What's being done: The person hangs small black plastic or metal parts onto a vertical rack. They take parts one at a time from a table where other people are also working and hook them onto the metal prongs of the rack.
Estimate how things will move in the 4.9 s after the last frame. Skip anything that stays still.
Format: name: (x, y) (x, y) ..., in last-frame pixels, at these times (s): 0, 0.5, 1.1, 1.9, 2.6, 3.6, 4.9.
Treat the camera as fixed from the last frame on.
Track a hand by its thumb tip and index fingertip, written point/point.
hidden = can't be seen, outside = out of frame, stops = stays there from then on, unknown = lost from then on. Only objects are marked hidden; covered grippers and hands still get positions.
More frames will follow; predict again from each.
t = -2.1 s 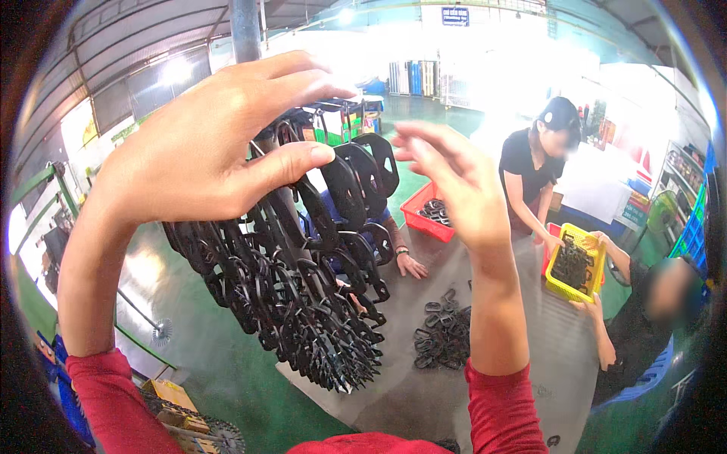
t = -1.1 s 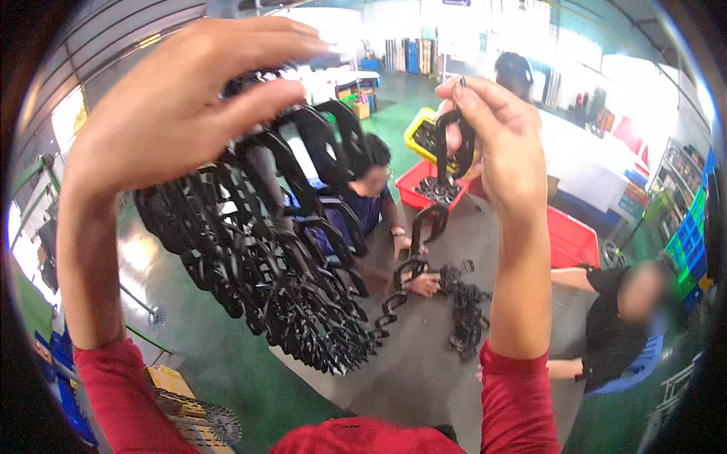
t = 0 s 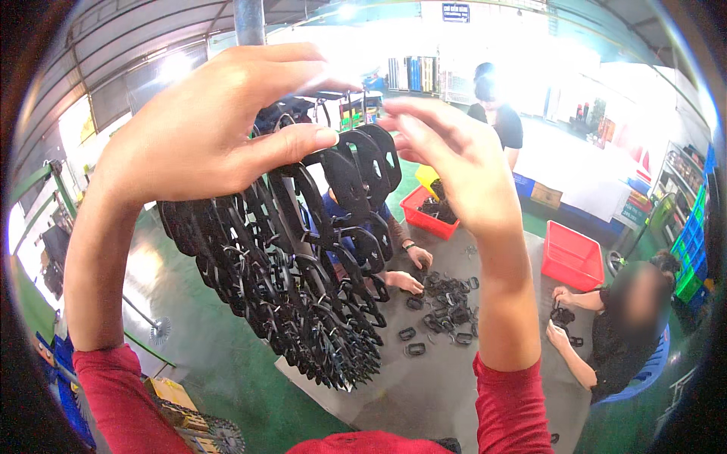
round metal hanging rack: (282, 233) (280, 237) (282, 229) (275, 232) (280, 232) (285, 228) (272, 249)
chain of black buckles: (381, 233) (394, 243) (485, 269) hidden hidden hidden hidden
chain of black buckles: hidden hidden hidden (373, 235) (452, 264) hidden hidden
chain of black buckles: hidden hidden hidden hidden hidden (381, 229) (459, 295)
left hand: (316, 140)/(350, 80) (320, 135)/(345, 83) (349, 133)/(352, 73) (304, 136)/(322, 84) (314, 110)/(340, 70) (316, 122)/(338, 78) (251, 113)/(277, 45)
right hand: (413, 126)/(397, 113) (384, 105)/(373, 105) (517, 190)/(513, 192) (389, 123)/(377, 112) (492, 118)/(483, 118) (403, 127)/(390, 115) (466, 288)/(468, 277)

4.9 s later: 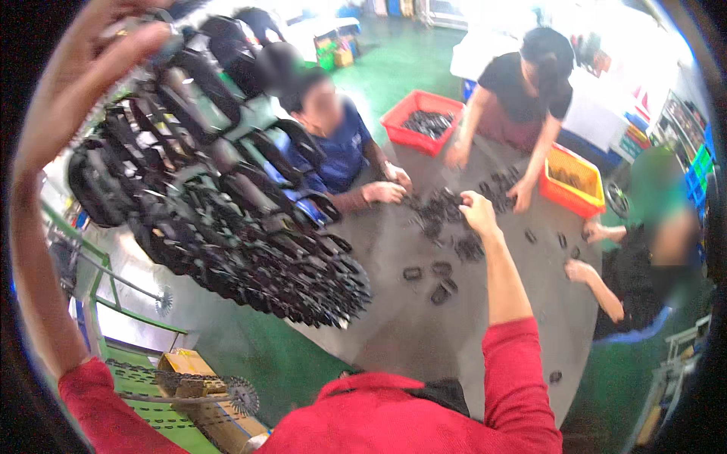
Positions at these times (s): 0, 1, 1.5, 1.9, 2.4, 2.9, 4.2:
round metal hanging rack: (210, 182) (213, 174) (206, 172) (200, 170) (192, 168) (171, 182) (206, 186)
chain of black buckles: hidden (346, 151) (378, 193) (476, 194) hidden hidden hidden
chain of black buckles: hidden hidden hidden hidden (304, 148) (301, 168) (446, 226)
left hand: (157, 38)/outside (225, 7)/outside unknown
right hand: (459, 207)/(461, 195) outside outside (493, 120)/(492, 121) (442, 128)/(441, 117) (275, 8)/(260, 24) (455, 190)/(458, 189)

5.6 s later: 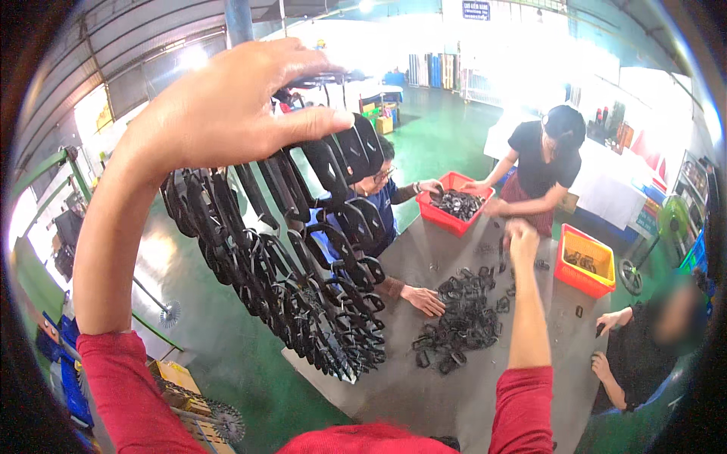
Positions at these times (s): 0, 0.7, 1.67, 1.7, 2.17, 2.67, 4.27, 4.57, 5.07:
round metal hanging rack: (282, 221) (273, 229) (283, 223) (288, 223) (298, 224) (292, 228) (273, 230) (288, 221) (288, 225)
chain of black buckles: hidden (368, 230) (497, 263) (499, 270) hidden hidden hidden hidden hidden
chain of black buckles: hidden hidden hidden hidden (399, 221) (397, 233) (482, 309) hidden hidden
left hand: (324, 117)/(332, 66) (302, 131)/(323, 83) (339, 119)/(343, 62) (343, 121)/(346, 61) (335, 131)/(359, 71) (324, 115)/(347, 75) (254, 98)/(282, 43) (308, 127)/(333, 62) (314, 121)/(341, 70)
right hand: (511, 225)/(509, 227) (375, 103)/(362, 96) (518, 211)/(517, 216) (518, 223)/(516, 225) (463, 183)/(463, 171) (376, 94)/(362, 94) (491, 287)/(495, 282) (457, 178)/(454, 162) (373, 98)/(364, 101)

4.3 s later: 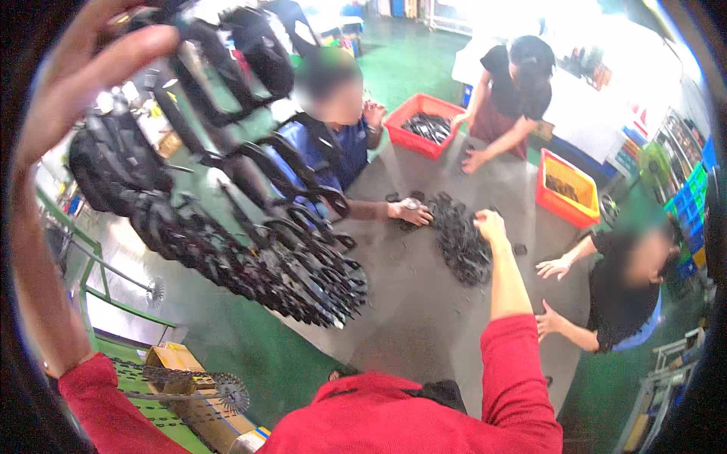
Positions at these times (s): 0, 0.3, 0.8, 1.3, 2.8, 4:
round metal hanging rack: (216, 176) (227, 162) (230, 167) (212, 168) (225, 184) (225, 156)
chain of black buckles: hidden (351, 151) (362, 155) (477, 205) hidden hidden
chain of black buckles: hidden hidden hidden hidden (379, 173) (458, 239)
left hand: (172, 24)/outside (238, 38)/outside (248, 32)/outside (217, 32)/outside (274, 32)/outside (243, 36)/outside
right hand: (480, 218)/(484, 212) (443, 97)/(438, 80) (331, 2)/(323, 9) (519, 86)/(511, 91) (354, 10)/(345, 12) (462, 211)/(465, 201)

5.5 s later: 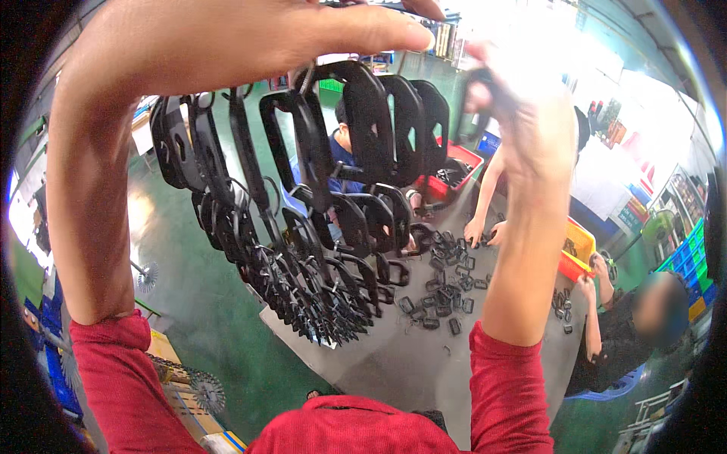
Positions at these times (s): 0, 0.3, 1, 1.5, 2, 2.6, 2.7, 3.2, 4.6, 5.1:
round metal hanging rack: (290, 187) (277, 184) (290, 167) (275, 171) (277, 178) (279, 173) (282, 168) (297, 173) (314, 176) (297, 176)
chain of black buckles: (423, 233) (484, 232) hidden hidden hidden hidden hidden hidden hidden hidden
chain of black buckles: hidden hidden hidden (387, 184) (413, 191) (485, 264) (468, 271) hidden hidden hidden
left hand: (439, 68)/(416, 6) (384, 41)/(363, 4) (318, 71)/(358, 4) (323, 57)/(351, 18) (344, 32)/(363, 1) (332, 49)/outside (329, 57)/outside (336, 68)/(365, 17) (343, 82)/(380, 13) (333, 69)/(362, 13)
right hand: (485, 51)/(464, 47) (553, 137)/(547, 135) (449, 144)/(449, 128) (374, 41)/(357, 43) (454, 46)/(437, 45) (507, 225)/(505, 224) (485, 245)/(485, 243) (414, 73)/(400, 57) (482, 135)/(476, 123) (400, 43)/(378, 43)

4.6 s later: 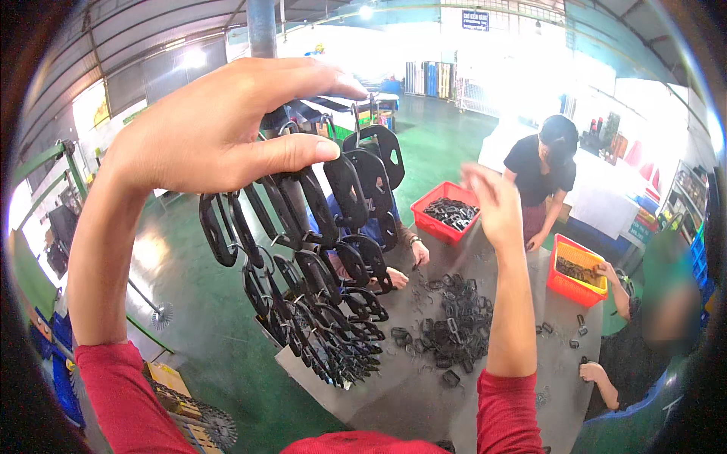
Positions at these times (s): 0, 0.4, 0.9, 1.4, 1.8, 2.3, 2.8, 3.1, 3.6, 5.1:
round metal hanging rack: (304, 238) (290, 239) (296, 250) (306, 234) (314, 233) (312, 243) (301, 243) (306, 239) (315, 243) (322, 244)
chain of black buckles: (386, 233) (379, 239) (409, 288) (495, 304) hidden hidden hidden hidden hidden hidden
chain of black buckles: hidden hidden hidden hidden (385, 239) (384, 247) (442, 273) (501, 288) hidden hidden
chain of black buckles: hidden hidden hidden hidden hidden hidden hidden hidden (373, 240) (496, 303)
left hand: (321, 161)/(352, 89) (311, 153)/(336, 93) (305, 129)/(334, 60) (303, 117)/(321, 51) (319, 163)/(349, 69) (307, 141)/(337, 91) (298, 116)/(322, 78) (311, 128)/(324, 81) (306, 175)/(333, 80) (327, 118)/(337, 80)
right hand: (473, 180)/(467, 169) (373, 113)/(358, 113) (454, 97)/(438, 98) (509, 245)/(508, 244) (451, 196)/(448, 181) (372, 114)/(352, 113) (506, 132)/(494, 128) (533, 220)/(527, 221) (436, 170)/(429, 157) (511, 246)/(510, 247)

